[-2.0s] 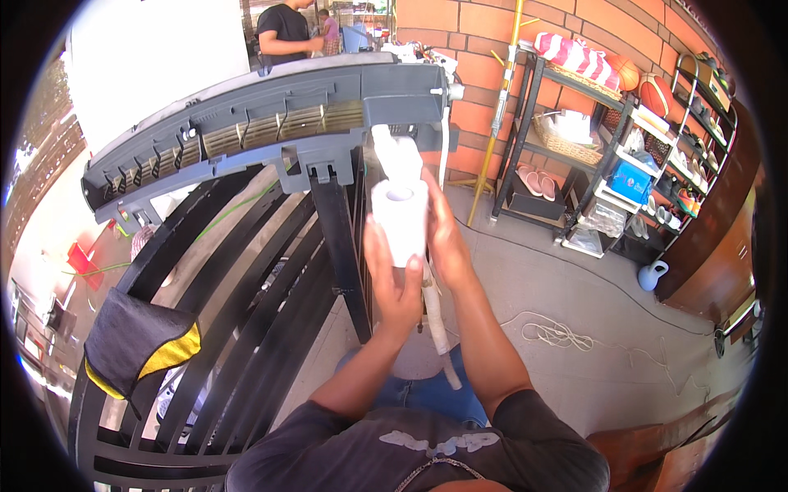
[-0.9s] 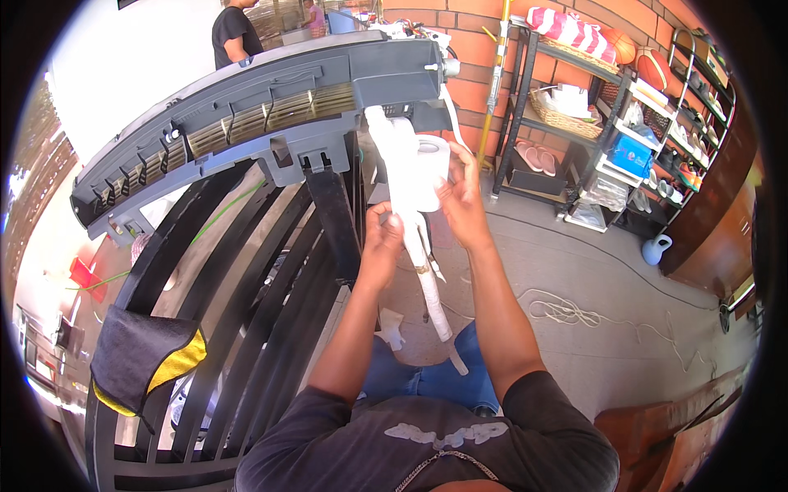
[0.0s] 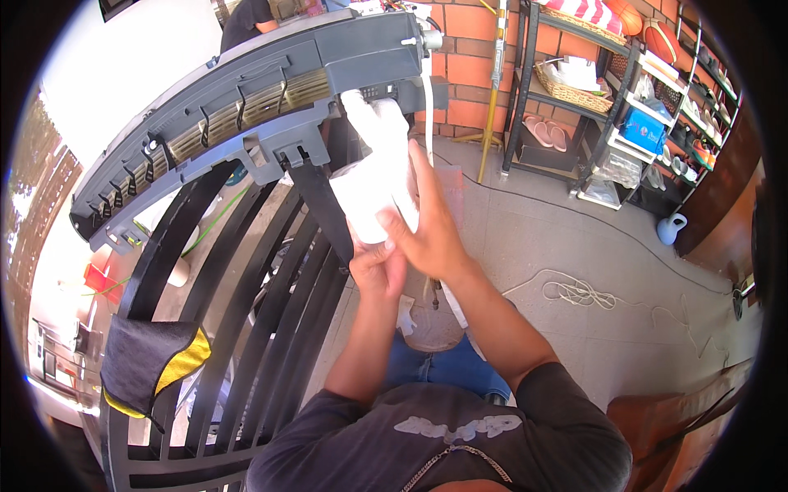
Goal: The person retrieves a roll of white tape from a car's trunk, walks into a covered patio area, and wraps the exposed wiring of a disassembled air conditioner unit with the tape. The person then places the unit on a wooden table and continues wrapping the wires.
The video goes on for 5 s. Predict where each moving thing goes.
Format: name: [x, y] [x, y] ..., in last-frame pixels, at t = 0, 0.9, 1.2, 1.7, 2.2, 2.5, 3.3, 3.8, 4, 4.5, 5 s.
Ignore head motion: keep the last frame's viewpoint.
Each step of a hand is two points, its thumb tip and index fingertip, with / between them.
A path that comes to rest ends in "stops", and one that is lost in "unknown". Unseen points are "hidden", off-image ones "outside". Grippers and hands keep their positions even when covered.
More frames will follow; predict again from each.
roll of white tape: [363, 203] [438, 182] [420, 173] [423, 172] [371, 193] [365, 211] [434, 216] [439, 211] [449, 209] [456, 206] [457, 207]
left hand: [385, 241]/[359, 200] [421, 225]/[415, 206] [368, 204]/[397, 195] [406, 157]/[424, 153] [354, 207]/[370, 179] [360, 237]/[364, 199] [412, 270]/[398, 237] [411, 252]/[416, 228] [407, 249]/[433, 236] [423, 242]/[427, 229] [433, 256]/[448, 238]
right hand: [376, 213]/[416, 146] [424, 196]/[445, 153] [426, 179]/[426, 153] [429, 178]/[429, 152] [417, 170]/[398, 170] [420, 176]/[391, 184] [419, 246]/[429, 183] [439, 211]/[433, 180] [450, 206]/[437, 184] [465, 195]/[442, 182] [463, 196]/[443, 183]

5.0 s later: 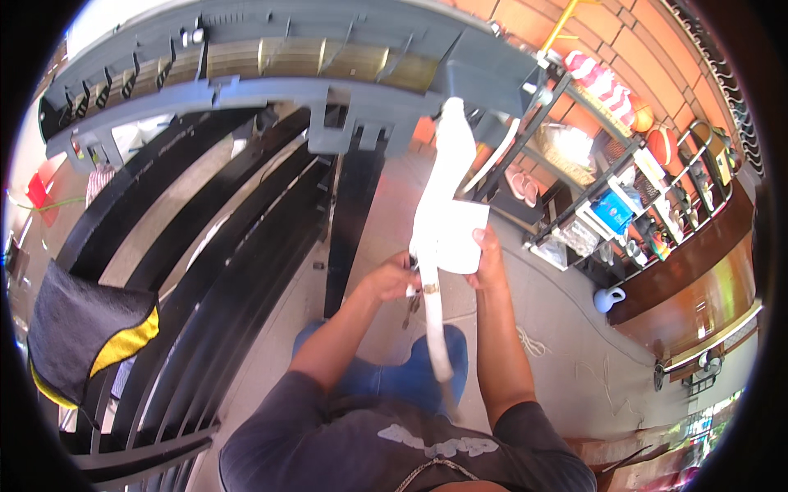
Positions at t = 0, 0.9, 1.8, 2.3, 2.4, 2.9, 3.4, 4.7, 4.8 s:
roll of white tape: [462, 237] [474, 237] [504, 241] [538, 232] [542, 226] [543, 216] [541, 220] [472, 259] [471, 259]
left hand: [419, 277]/[434, 262] [426, 263]/[435, 238] [425, 254]/[421, 234] [431, 228]/[440, 228] [431, 226]/[440, 225] [438, 237]/[442, 228] [425, 235]/[423, 216] [427, 268]/[420, 255] [425, 267]/[418, 254]
right hand: [475, 231]/[452, 210] [482, 232]/[471, 207] [526, 238]/[500, 206] [565, 228]/[538, 196] [568, 221]/[539, 190] [575, 208]/[536, 177] [568, 214]/[538, 179] [487, 254]/[458, 223] [486, 254]/[459, 223]

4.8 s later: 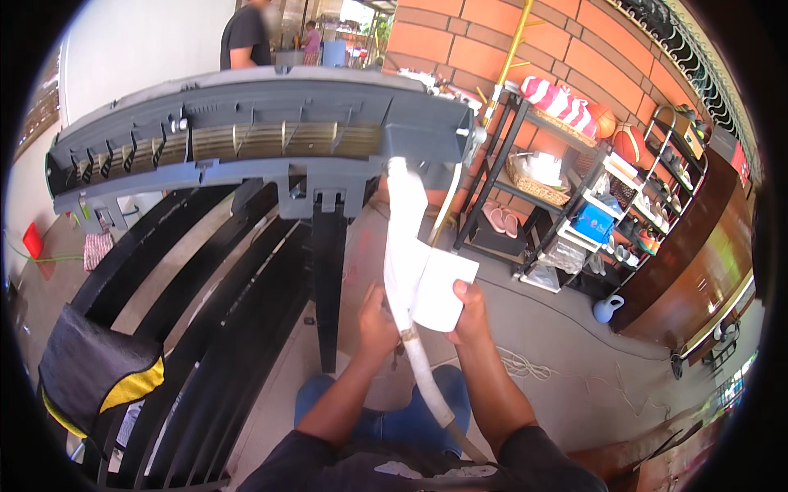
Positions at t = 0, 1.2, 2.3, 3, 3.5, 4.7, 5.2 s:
roll of white tape: [443, 290] [431, 255] [363, 238] [368, 269] [423, 277] [425, 277] [427, 283]
left hand: [406, 306]/[397, 295] [377, 281]/[379, 281] [343, 249]/[368, 231] [391, 303]/[343, 277] [402, 307]/[383, 275] [384, 315]/[381, 302] [363, 297]/[364, 297]
right hand: [455, 283]/[429, 260] [412, 257]/[437, 224] [399, 226]/[383, 201] [374, 314]/[409, 245] [436, 274]/[442, 235] [414, 278]/[427, 241] [418, 281]/[430, 243]

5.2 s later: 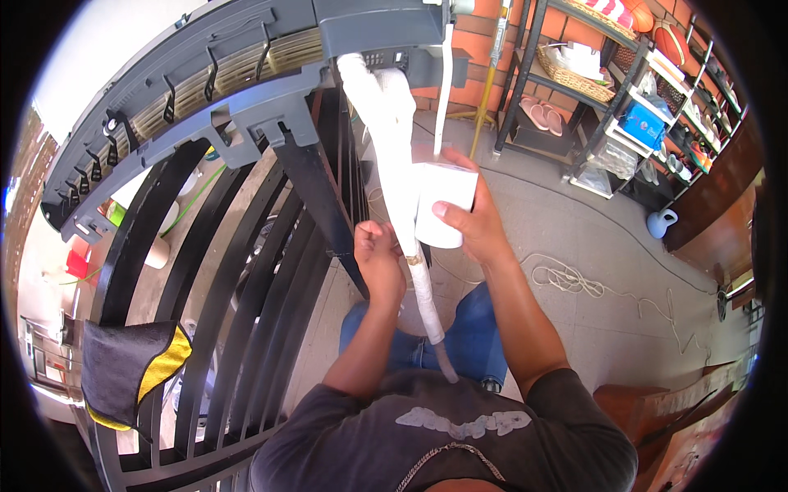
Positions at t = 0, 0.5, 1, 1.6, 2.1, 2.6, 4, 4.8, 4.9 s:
roll of white tape: [446, 204] [438, 186] [414, 181] [369, 203] [355, 210] [418, 251] [440, 232] [413, 207] [404, 218]
left hand: [380, 226]/[381, 226] [401, 228]/[402, 215] [352, 182]/[378, 160] [373, 212]/[371, 185] [390, 239]/[359, 193] [380, 297]/[346, 262] [400, 257]/[400, 234] [362, 222]/[376, 208] [360, 220]/[385, 201]
right hand: [432, 205]/[447, 155] [425, 199]/[444, 143] [421, 174]/[403, 134] [423, 223]/[413, 194] [408, 234]/[417, 202] [410, 287]/[419, 217] [432, 233]/[429, 204] [415, 196]/[404, 176] [407, 195]/[394, 179]

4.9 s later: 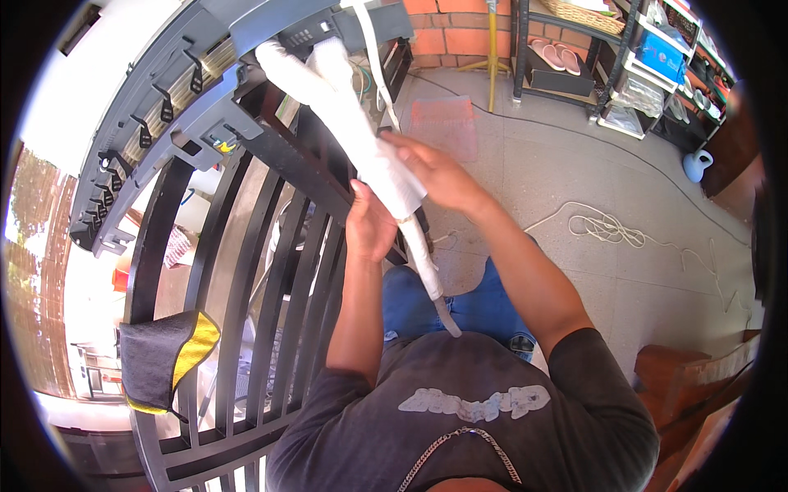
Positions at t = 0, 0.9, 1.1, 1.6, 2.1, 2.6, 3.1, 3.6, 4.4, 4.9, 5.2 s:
roll of white tape: [401, 178] [400, 251] [421, 239] [413, 236] [398, 217] [338, 239] [367, 270] [355, 247] [417, 280] [629, 382] [702, 374]
disassembled gray air conditioner unit: [175, 98] [175, 98] [175, 98] [175, 98] [175, 98] [175, 98] [175, 98] [114, 96] [73, 62] hidden hidden
left hand: [354, 188]/[383, 164] [364, 311]/[356, 268] [401, 272]/[387, 228] [380, 239]/[389, 217] [347, 234]/[354, 210] [348, 247]/[354, 219] [270, 276]/[297, 260] [122, 178]/[138, 164] [66, 223]/[87, 198] unknown
right hand: [399, 155]/[387, 141] [390, 294]/[405, 210] [437, 241]/[412, 201] [400, 236]/[408, 203] [402, 204]/[389, 193] [378, 253]/[381, 222] [358, 289]/[372, 227] [339, 270]/[367, 203] [290, 271]/[346, 196] [661, 433]/[626, 248] [716, 395]/[706, 338]

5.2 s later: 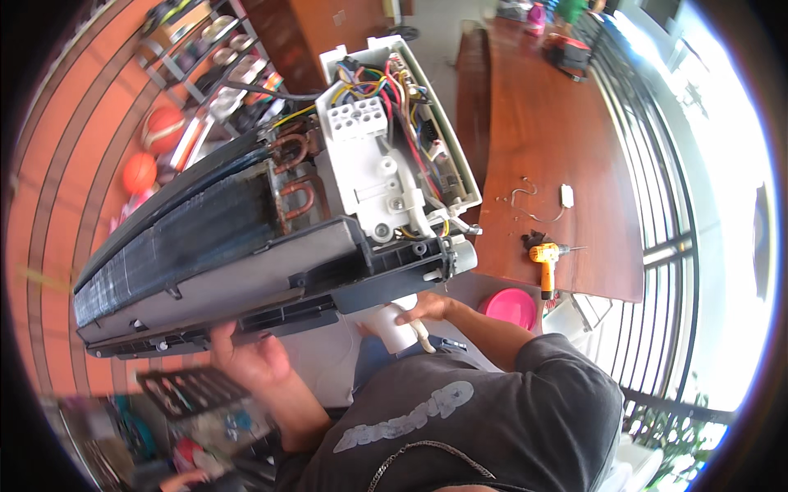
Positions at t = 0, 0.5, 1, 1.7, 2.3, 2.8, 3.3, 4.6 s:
roll of white tape: [392, 323] [417, 224] [451, 197] [402, 162] [399, 129] [399, 135] [414, 137] [429, 137]
disassembled gray air conditioner unit: [265, 234] [390, 50] [489, 61] [498, 76] [481, 61] [482, 68] [488, 75] [486, 91]
left hand: [222, 319]/[215, 302] [367, 79]/[369, 72] [470, 71]/[477, 70] [473, 91]/[478, 92] [464, 66]/[469, 69] [466, 69]/[471, 74] [475, 72]/[480, 75] [465, 73]/[467, 79]
right hand: [398, 325]/[384, 304] [428, 226]/[435, 217] [455, 199]/[468, 204] [402, 163]/[409, 172] [398, 129]/[405, 139] [397, 135]/[407, 145] [411, 137]/[420, 148] [424, 138]/[435, 147]

